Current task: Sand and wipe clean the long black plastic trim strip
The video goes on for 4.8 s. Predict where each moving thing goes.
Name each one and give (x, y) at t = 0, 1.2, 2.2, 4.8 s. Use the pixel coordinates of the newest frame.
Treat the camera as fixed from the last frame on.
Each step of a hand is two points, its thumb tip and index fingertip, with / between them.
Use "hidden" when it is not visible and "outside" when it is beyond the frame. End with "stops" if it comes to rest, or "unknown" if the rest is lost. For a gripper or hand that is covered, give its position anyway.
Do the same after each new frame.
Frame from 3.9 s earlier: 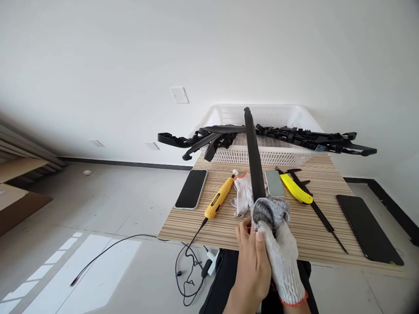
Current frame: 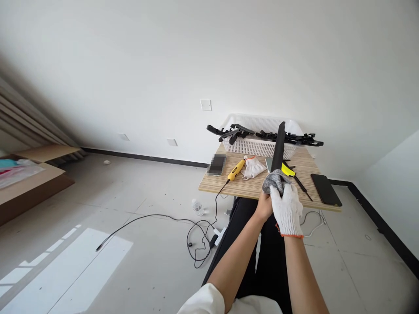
long black plastic trim strip: (278, 159) (287, 180) (273, 179) hidden
gray wiping cloth: (276, 181) (293, 201) (277, 196) hidden
left hand: (283, 187)/(280, 182) (315, 253)/(297, 223) (290, 223)/(283, 211) unknown
right hand: (273, 184)/(279, 182) (289, 211)/(290, 207) (275, 198)/(277, 202) unknown

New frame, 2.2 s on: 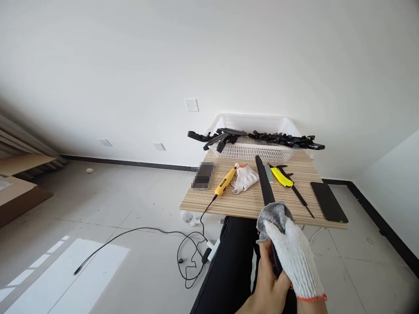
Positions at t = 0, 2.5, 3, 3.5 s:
long black plastic trim strip: (268, 197) hidden (255, 141) (255, 142)
gray wiping cloth: (274, 218) hidden (252, 155) (252, 156)

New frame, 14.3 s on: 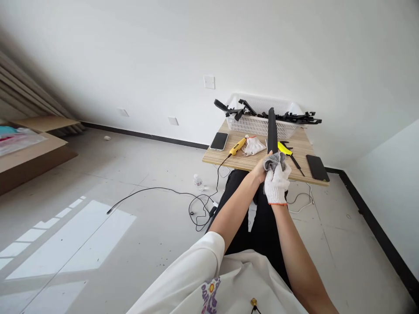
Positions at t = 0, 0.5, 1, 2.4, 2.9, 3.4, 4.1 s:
long black plastic trim strip: (272, 145) (270, 147) (268, 148) (265, 150) (262, 145) (259, 142) (257, 155)
gray wiping cloth: (274, 161) (275, 165) (270, 182) (259, 166) (257, 160) (252, 154) (261, 139)
left hand: (272, 154)/(281, 155) (269, 158)/(273, 155) (265, 163)/(268, 164) (266, 176)/(265, 171) (261, 172)/(261, 168) (257, 165)/(259, 161) (256, 164)/(257, 168)
right hand: (269, 171)/(273, 163) (273, 168)/(275, 168) (277, 176)/(274, 177) (261, 167)/(262, 167) (256, 163)/(257, 161) (251, 157)/(253, 155) (259, 140)/(261, 139)

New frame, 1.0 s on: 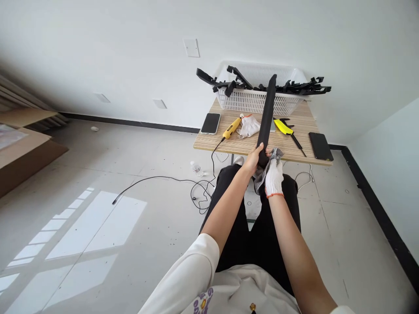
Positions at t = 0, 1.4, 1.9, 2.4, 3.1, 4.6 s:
long black plastic trim strip: (266, 125) (262, 127) (259, 121) (255, 118) (254, 134) (266, 112)
gray wiping cloth: (270, 163) (257, 147) (254, 140) (248, 133) (258, 114) (270, 121)
left hand: (264, 143)/(266, 145) (265, 157)/(264, 152) (259, 154)/(259, 148) (254, 145)/(256, 141) (253, 145)/(254, 150) (278, 140)/(274, 144)
right hand: (277, 157)/(274, 158) (258, 148)/(260, 148) (253, 144)/(254, 141) (246, 137)/(249, 134) (255, 115)/(258, 114) (270, 126)/(270, 123)

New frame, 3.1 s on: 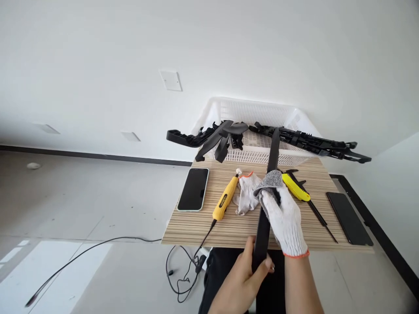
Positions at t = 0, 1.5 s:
long black plastic trim strip: (265, 216) (276, 172)
gray wiping cloth: (269, 184) (287, 195)
left hand: (269, 252)/(268, 249) (303, 227)/(293, 224)
right hand: (265, 190)/(267, 180) (290, 206)/(286, 195)

